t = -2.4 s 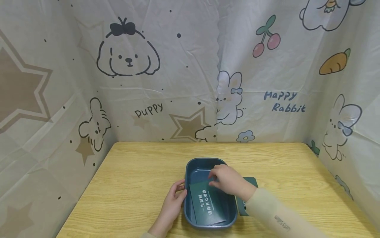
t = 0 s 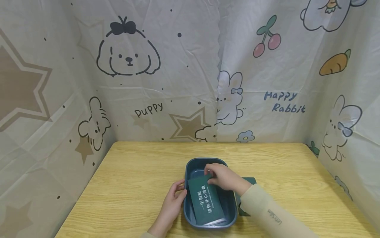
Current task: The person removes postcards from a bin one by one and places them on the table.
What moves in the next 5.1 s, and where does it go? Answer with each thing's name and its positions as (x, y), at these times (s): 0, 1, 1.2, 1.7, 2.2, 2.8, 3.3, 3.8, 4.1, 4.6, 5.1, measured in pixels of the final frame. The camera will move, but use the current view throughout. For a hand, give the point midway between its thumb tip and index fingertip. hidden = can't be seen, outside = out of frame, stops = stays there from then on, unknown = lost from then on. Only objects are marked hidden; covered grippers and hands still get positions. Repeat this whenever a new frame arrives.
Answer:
green postcard with two lines of large white text: (205, 199) (221, 180) (231, 176) (247, 180) (250, 189) (249, 194) (249, 196) (250, 196) (250, 196) (248, 194) (248, 194)
right hand: (202, 177) (219, 156) (229, 153) (242, 158) (244, 166) (243, 172) (243, 175) (244, 176) (244, 176) (243, 176) (229, 165)

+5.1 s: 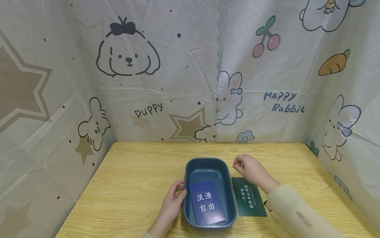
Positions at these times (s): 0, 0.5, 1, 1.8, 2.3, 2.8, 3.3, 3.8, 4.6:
blue postcard with four large white characters: (207, 202) (207, 202) (207, 202) (207, 202) (206, 199) (206, 198) (211, 186) (230, 179) (250, 185)
right hand: (229, 165) (208, 177) (203, 185) (203, 184) (203, 179) (203, 174) (208, 163) (227, 157) (245, 165)

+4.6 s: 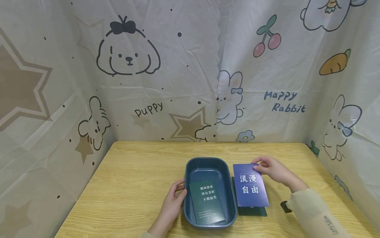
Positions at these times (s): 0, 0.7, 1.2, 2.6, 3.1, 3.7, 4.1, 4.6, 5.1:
blue postcard with four large white characters: (250, 184) (248, 192) (248, 194) (245, 200) stops
right hand: (246, 165) (243, 173) (243, 175) (242, 177) (228, 166) (211, 170) (205, 177) (205, 181) (205, 182)

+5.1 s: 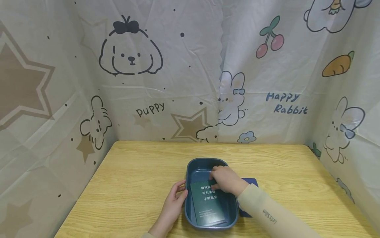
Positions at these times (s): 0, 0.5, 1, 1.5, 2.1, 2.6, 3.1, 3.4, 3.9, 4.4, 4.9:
green postcard with three lines of white text: (208, 202) (208, 202) (207, 199) (207, 197) (207, 186) (225, 173) (247, 179) (252, 183) (250, 192) (250, 194) (250, 195)
right hand: (206, 183) (206, 182) (206, 176) (208, 174) (211, 163) (232, 153) (248, 157) (249, 162) (246, 170) (246, 173) (246, 175)

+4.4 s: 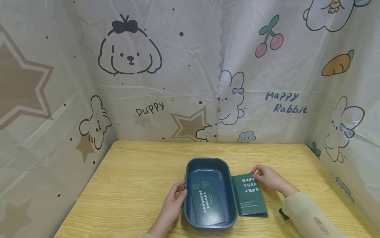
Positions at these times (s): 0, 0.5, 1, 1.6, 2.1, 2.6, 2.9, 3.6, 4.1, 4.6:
right hand: (246, 173) (246, 174) (246, 175) (245, 177) (244, 177) (236, 170) (226, 167) (205, 180) (203, 184) (203, 186)

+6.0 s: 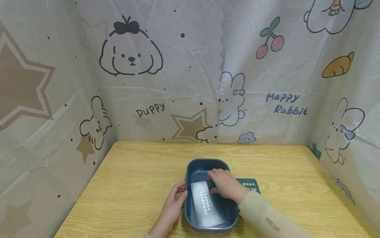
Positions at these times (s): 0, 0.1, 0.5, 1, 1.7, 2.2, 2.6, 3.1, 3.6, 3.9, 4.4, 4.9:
dark teal postcard with outlined characters: (208, 204) (208, 203) (208, 201) (206, 198) (212, 182) (232, 180) (245, 184) (253, 188) (252, 194) (251, 195) stops
right hand: (204, 184) (204, 182) (205, 179) (205, 175) (218, 161) (233, 156) (242, 161) (249, 166) (246, 171) (244, 172) (243, 174) (243, 176)

